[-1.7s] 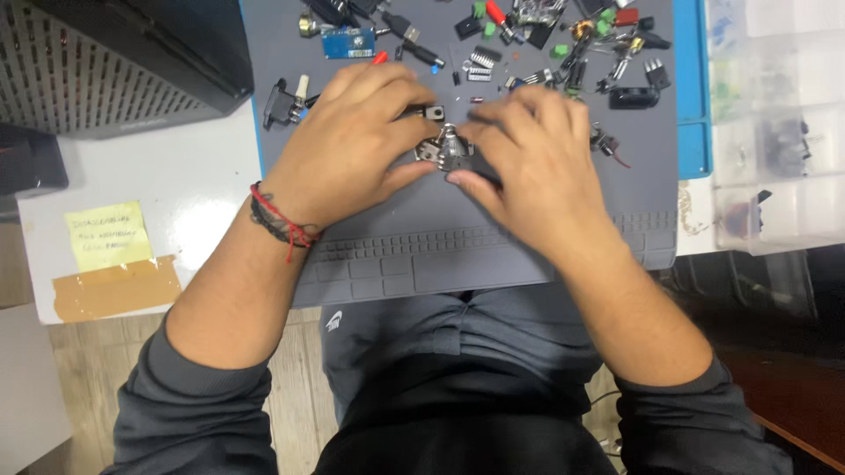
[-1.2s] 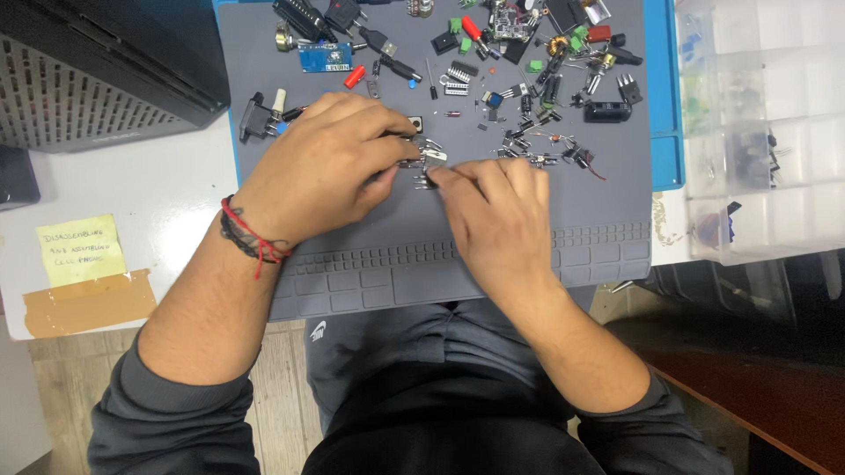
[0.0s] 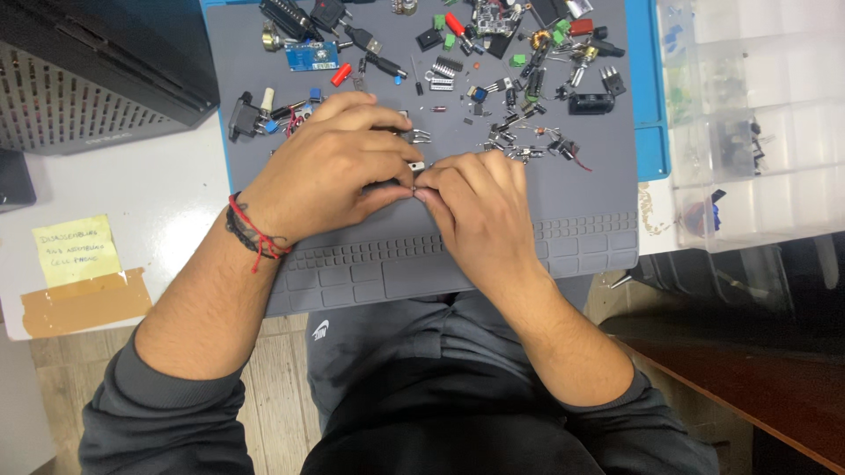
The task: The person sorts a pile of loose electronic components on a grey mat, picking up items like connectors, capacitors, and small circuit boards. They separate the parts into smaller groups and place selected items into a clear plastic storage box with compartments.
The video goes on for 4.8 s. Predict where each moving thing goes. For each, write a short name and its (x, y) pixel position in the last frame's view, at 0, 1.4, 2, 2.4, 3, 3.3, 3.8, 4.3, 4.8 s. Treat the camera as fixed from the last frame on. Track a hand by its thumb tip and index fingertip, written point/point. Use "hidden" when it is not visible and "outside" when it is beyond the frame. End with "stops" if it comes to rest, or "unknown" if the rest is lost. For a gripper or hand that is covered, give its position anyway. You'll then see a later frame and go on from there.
small metal-tab transistor: (417, 169) (452, 170) (809, 209) hidden hidden hidden hidden hidden hidden
black multi-pin power chip: hidden (393, 161) (396, 146) (395, 148) (429, 189) (536, 190) (802, 207) hidden hidden
metal-backed transistor bunch: hidden hidden hidden hidden hidden hidden (379, 156) (381, 157) (396, 160)
left hand: (418, 194)/(404, 186) (397, 144)/(403, 131) (409, 165)/(401, 138) (408, 167)/(402, 134) (427, 181)/(415, 175) (417, 171)/(409, 142) (391, 176)/(381, 126) (388, 178)/(384, 143) (395, 169)/(388, 151)
right hand: (420, 188)/(425, 186) (465, 176)/(458, 171) (829, 214)/outside outside (429, 195)/(439, 177) (534, 187)/(547, 180) (810, 206)/(804, 215) (741, 184)/(753, 171) (413, 151)/(421, 126)

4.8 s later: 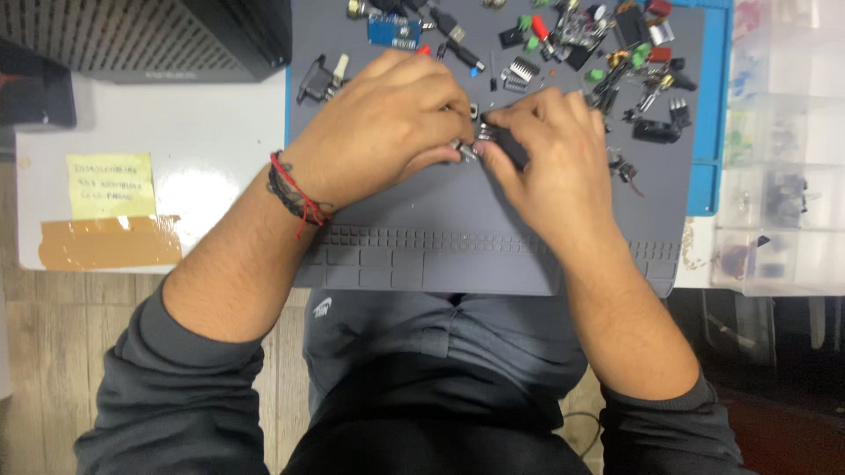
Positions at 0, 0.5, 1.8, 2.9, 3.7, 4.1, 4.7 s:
black three-legged transistor: (486, 131) (509, 115) (822, 266) hidden hidden hidden hidden
metal-backed transistor bunch: (466, 150) (455, 155) hidden (486, 156) (526, 161) (527, 152) (525, 152)
large black transistor: hidden hidden hidden hidden (437, 127) (439, 127) (475, 99)
left hand: (463, 159)/(460, 140) (447, 168)/(450, 145) (441, 120)/(486, 116) (481, 172)/(507, 123) (424, 145)/(429, 93) (432, 143)/(424, 121) (457, 103)/(481, 92)
right hand: (479, 145)/(492, 120) (515, 125)/(521, 125) outside (484, 172)/(499, 153) (517, 163)/(527, 162) (523, 162)/(525, 150) (520, 163)/(522, 148)

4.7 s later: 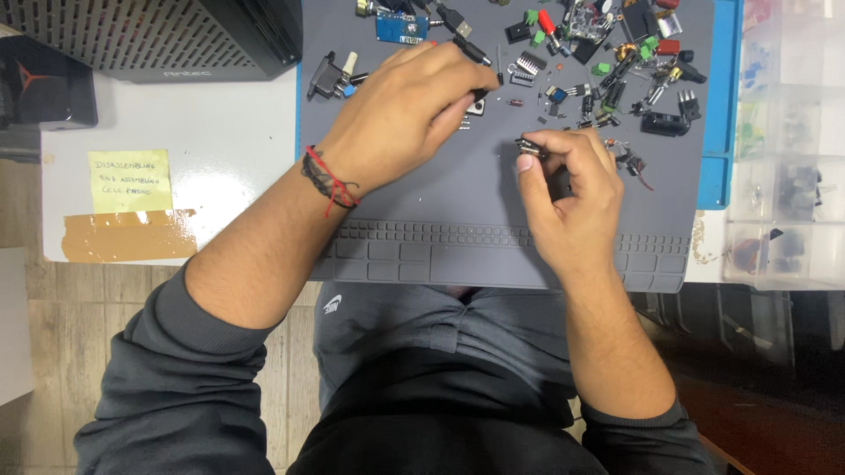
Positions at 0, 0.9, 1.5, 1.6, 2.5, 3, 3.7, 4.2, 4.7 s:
large silver-backed transistor: (475, 107) (480, 109) (477, 98) (476, 97) (464, 111) (484, 119) (480, 116) (496, 138) (486, 183)
left hand: (463, 98)/(487, 87) (477, 107)/(460, 106) (476, 109)/(453, 100) (473, 104)/(453, 100) (458, 116)/(437, 108) (477, 123)/(470, 110) (475, 123)/(468, 109) (495, 151)/(490, 131) (500, 211)/(497, 200)
right hand: (526, 157)/(527, 142) (521, 158)/(524, 144) (521, 158)/(522, 143) (521, 158)/(522, 144) (528, 158)/(529, 146) outside (843, 250)/outside (796, 235)/(777, 233) (492, 199)/(503, 179)

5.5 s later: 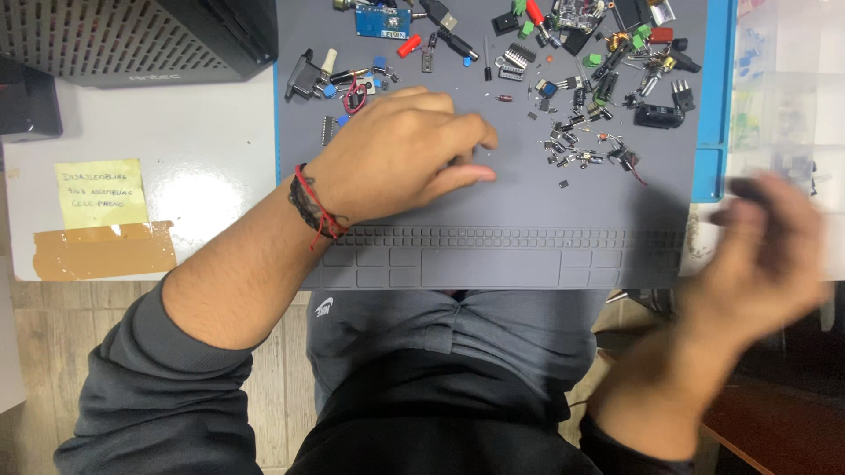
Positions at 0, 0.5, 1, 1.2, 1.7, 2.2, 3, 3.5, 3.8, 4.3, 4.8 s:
black three-pin power component: (683, 96) (683, 96) (683, 96) (683, 96) (683, 96) (683, 96) (683, 96) (683, 95) (694, 100) (570, 161) (544, 168)
left hand: (490, 174)/(481, 145) (484, 182)/(473, 154) (483, 184)/(475, 151) (482, 184)/(472, 154) (482, 183)/(468, 158) (482, 182)/(466, 159) (487, 176)/(472, 155) (486, 174)/(460, 159) (485, 171)/(460, 158) stops
right hand: (749, 201)/(771, 182) (833, 251)/(844, 238) (825, 246)/(842, 234) (824, 244)/(835, 243) (841, 245)/(832, 248) (844, 245)/(822, 265) (749, 138)/(754, 112) (687, 115)/(694, 81) (694, 114)/(691, 83) (570, 163)/(578, 155) (541, 167)/(548, 164)

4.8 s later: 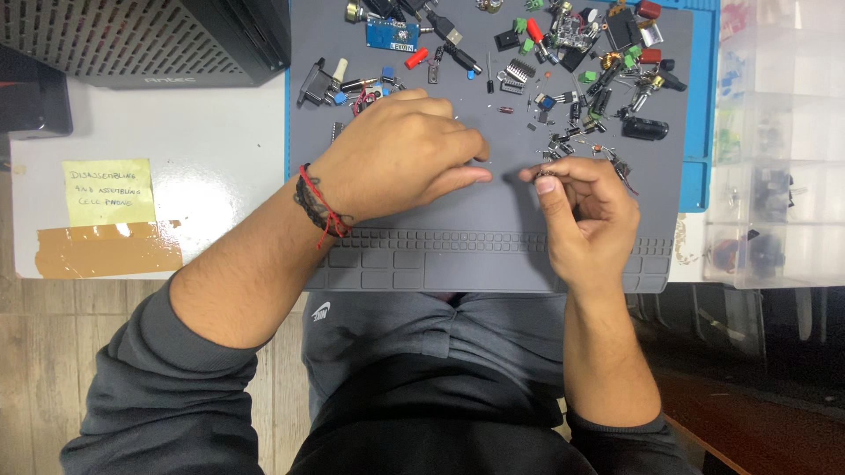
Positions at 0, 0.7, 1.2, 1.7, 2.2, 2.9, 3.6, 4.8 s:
black USB cable: (446, 29) (446, 29) (446, 29) (446, 29) (446, 29) (446, 29) (446, 29) (471, 67)
left hand: (487, 176)/(465, 159) (477, 153)/(466, 141) (460, 132)/(473, 122) (339, 253)/(339, 235) (313, 239)/(302, 233) (415, 4)/outside (423, 43)/(417, 10) (450, 30)/(469, 1)
right hand: (541, 175)/(547, 172) (730, 215)/(729, 216) (801, 252)/(807, 240) (806, 251)/(814, 240) (747, 252)/(745, 247) (581, 7)/outside outside (492, 62)/outside

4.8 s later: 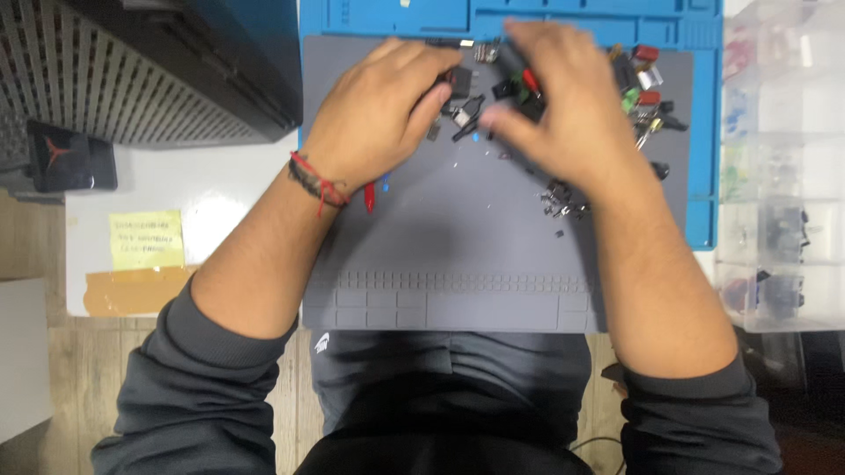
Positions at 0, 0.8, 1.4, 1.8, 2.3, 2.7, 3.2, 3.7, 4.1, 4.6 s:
clear plastic compartment box: (788, 165) (788, 165) (788, 165) (830, 183) (817, 162) (821, 163) (828, 164) (837, 168) stops
black USB cable: (463, 116) (483, 119) stops
large black cylindrical capacitor: (659, 170) (659, 170) (659, 170) (659, 170) (659, 170) (659, 170) (659, 170) (639, 163) (640, 160) (641, 156)
left hand: (441, 86)/(459, 58) (467, 126)/(482, 89) (465, 130)/(476, 107) (467, 128)/(477, 107) (464, 132)/(477, 110) (465, 133)/(475, 112) (465, 133)/(474, 113) (468, 133)/(478, 107) (472, 136)/(481, 117) (476, 135)/(482, 123)
right hand: (484, 110)/(508, 20) (554, 72)/(548, 53) (746, 199)/(802, 169) (738, 207)/(764, 186) (730, 201)/(750, 180) (738, 202)/(758, 180) (731, 204)/(762, 178) (680, 99)/(669, 52) (604, 107)/(649, 61) (692, 92)/(702, 53)

